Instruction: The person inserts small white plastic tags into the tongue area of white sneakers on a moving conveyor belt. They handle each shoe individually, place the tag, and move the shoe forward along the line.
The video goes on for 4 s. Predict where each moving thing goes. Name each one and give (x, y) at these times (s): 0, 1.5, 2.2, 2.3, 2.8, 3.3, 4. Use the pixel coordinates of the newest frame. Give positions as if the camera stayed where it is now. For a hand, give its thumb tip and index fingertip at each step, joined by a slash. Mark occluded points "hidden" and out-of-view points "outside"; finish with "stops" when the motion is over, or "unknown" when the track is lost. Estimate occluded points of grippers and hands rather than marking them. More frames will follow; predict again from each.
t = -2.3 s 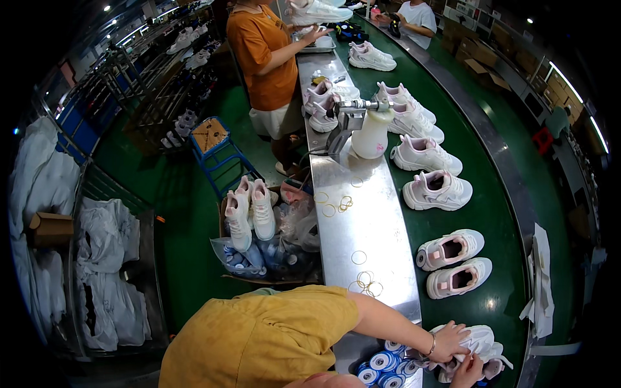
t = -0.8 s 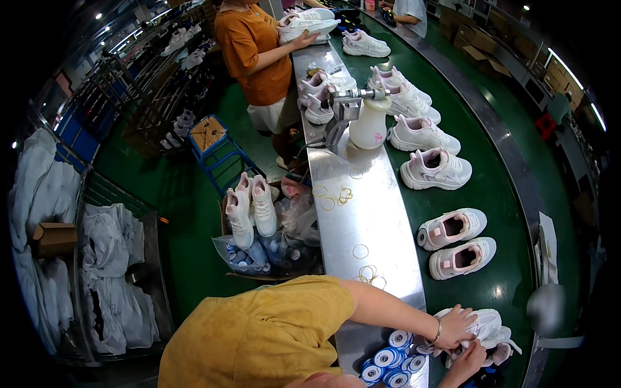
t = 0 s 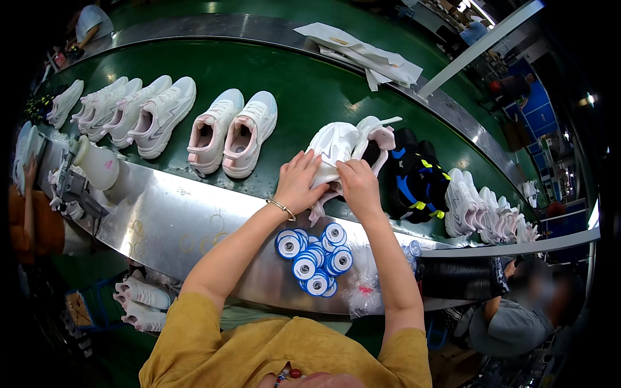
white sneaker with pink lining: (325, 160) (290, 144) stops
white sneaker with pink lining: (369, 150) (369, 150) (375, 175) (377, 176) (389, 177) (400, 178) (400, 174)
left hand: (324, 188)/(318, 157) (398, 158)/(398, 139) (392, 169)/(392, 151) (391, 167)/(389, 148) (409, 177)/(419, 165) (420, 199)/(427, 192) (414, 200)/(426, 194)
right hand: (341, 177)/(339, 165) (426, 169)/(439, 159) (413, 171)/(408, 164) (413, 176)/(408, 172) (446, 179)/(448, 169) (455, 176)/(450, 176) (425, 208)/(423, 207)

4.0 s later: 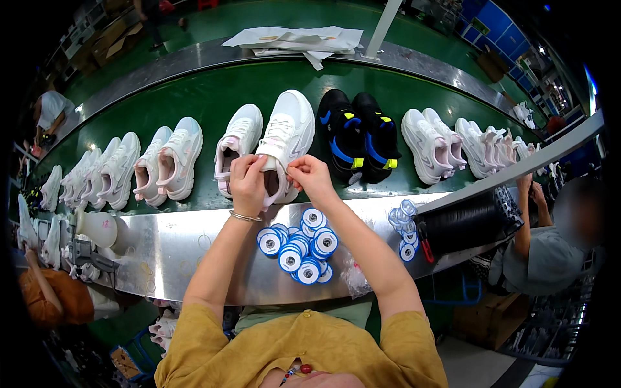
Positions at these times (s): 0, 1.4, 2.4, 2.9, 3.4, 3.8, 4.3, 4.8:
white sneaker with pink lining: (285, 144) (238, 199) stops
thin clear plastic loop fastener: hidden hidden hidden hidden hidden outside outside (394, 372)
left hand: (259, 168)/(264, 157) outside outside outside outside outside outside (337, 353)/(332, 343)
right hand: (289, 169)/(290, 169) (309, 362)/(312, 362) outside outside outside outside outside (396, 374)/(395, 373)

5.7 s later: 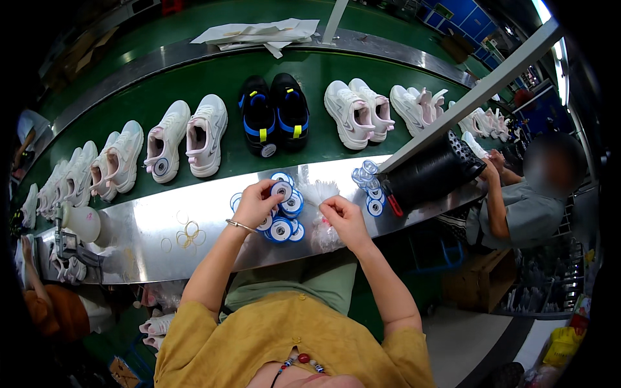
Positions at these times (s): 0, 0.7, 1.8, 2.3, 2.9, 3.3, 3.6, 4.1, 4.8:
round blue and white tag: (280, 191) (298, 174) (383, 157) (380, 148) (377, 139) (376, 134) (376, 128) (376, 132) (384, 131)
thin clear plastic loop fastener: (319, 206) (308, 190) (392, 158) (416, 130) (384, 124) (383, 122) (389, 113) (391, 119) (401, 119)
left hand: (282, 196)/(281, 185) (300, 176)/(299, 171) (388, 160)/(386, 158) (398, 123)/(401, 113) (373, 124)/(373, 123) (376, 122)/(375, 124) (384, 115)/(385, 115) (388, 121)/(387, 122) (396, 123)/(399, 114)
right hand: (322, 207)/(322, 209) (312, 193)/(314, 197) (398, 163)/(393, 161) (416, 134)/(416, 135) (391, 132)/(391, 130) (391, 128)/(389, 123) (396, 117)/(394, 114) (397, 120)/(395, 119) (405, 121)/(405, 118)

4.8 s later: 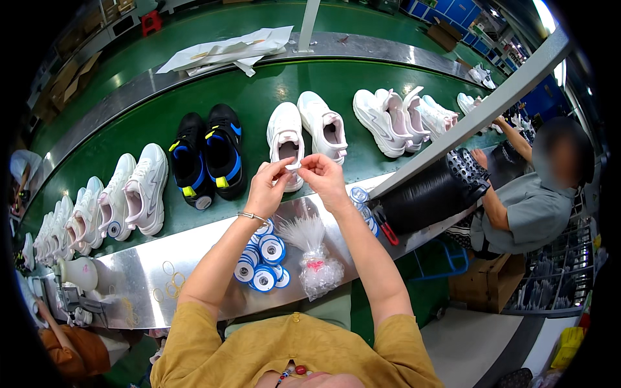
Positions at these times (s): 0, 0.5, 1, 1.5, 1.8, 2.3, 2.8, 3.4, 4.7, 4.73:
round blue and white tag: (293, 178) (287, 177) (281, 178) (278, 180) (279, 186) (274, 195) stops
round blue and white tag: hidden hidden hidden hidden hidden (284, 244) (284, 244) (284, 244) (299, 240) (299, 240)
thin clear plastic loop fastener: (296, 167) (286, 164) (281, 168) (273, 170) (276, 175) hidden hidden hidden hidden hidden
thin clear plastic loop fastener: hidden hidden hidden hidden hidden hidden (336, 222) (372, 205) (327, 248) (327, 247)
left hand: (287, 176)/(292, 160) (282, 178)/(286, 155) (278, 174)/(278, 155) (273, 177)/(271, 159) (271, 180)/(272, 166) (246, 207)/(245, 200) (331, 265)/(332, 247) (348, 276)/(346, 256) (303, 254)/(298, 250) (303, 252)/(297, 250)
right hand: (300, 170)/(302, 164) (288, 173)/(290, 162) (283, 178)/(285, 166) (276, 176)/(279, 164) (282, 177)/(283, 168) (337, 227)/(337, 226) (336, 223)/(337, 222) (388, 194)/(383, 196) (330, 251)/(330, 251) (330, 251)/(329, 251)

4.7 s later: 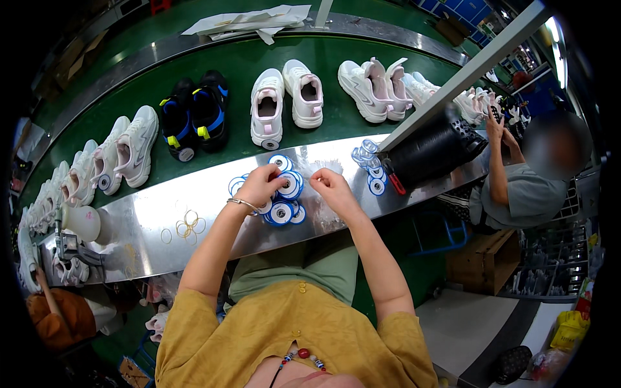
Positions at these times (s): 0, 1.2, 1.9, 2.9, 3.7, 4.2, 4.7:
round blue and white tag: (286, 184) (291, 168) (292, 189) (345, 164) hidden hidden hidden
thin clear plastic loop fastener: (310, 179) (303, 177) (294, 177) (362, 138) (395, 106) (381, 104) (373, 99)
left hand: (285, 181)/(280, 180) (289, 171)/(288, 171) (291, 180)/(292, 176) (360, 132)/(355, 130) (371, 91)/(376, 86) (366, 102)/(365, 100) (367, 97)/(366, 99)
right hand: (312, 183)/(312, 184) (307, 177)/(310, 179) (299, 181)/(300, 179) (367, 145)/(365, 144) (399, 107)/(399, 108) (386, 109)/(387, 108) (380, 104)/(380, 104)

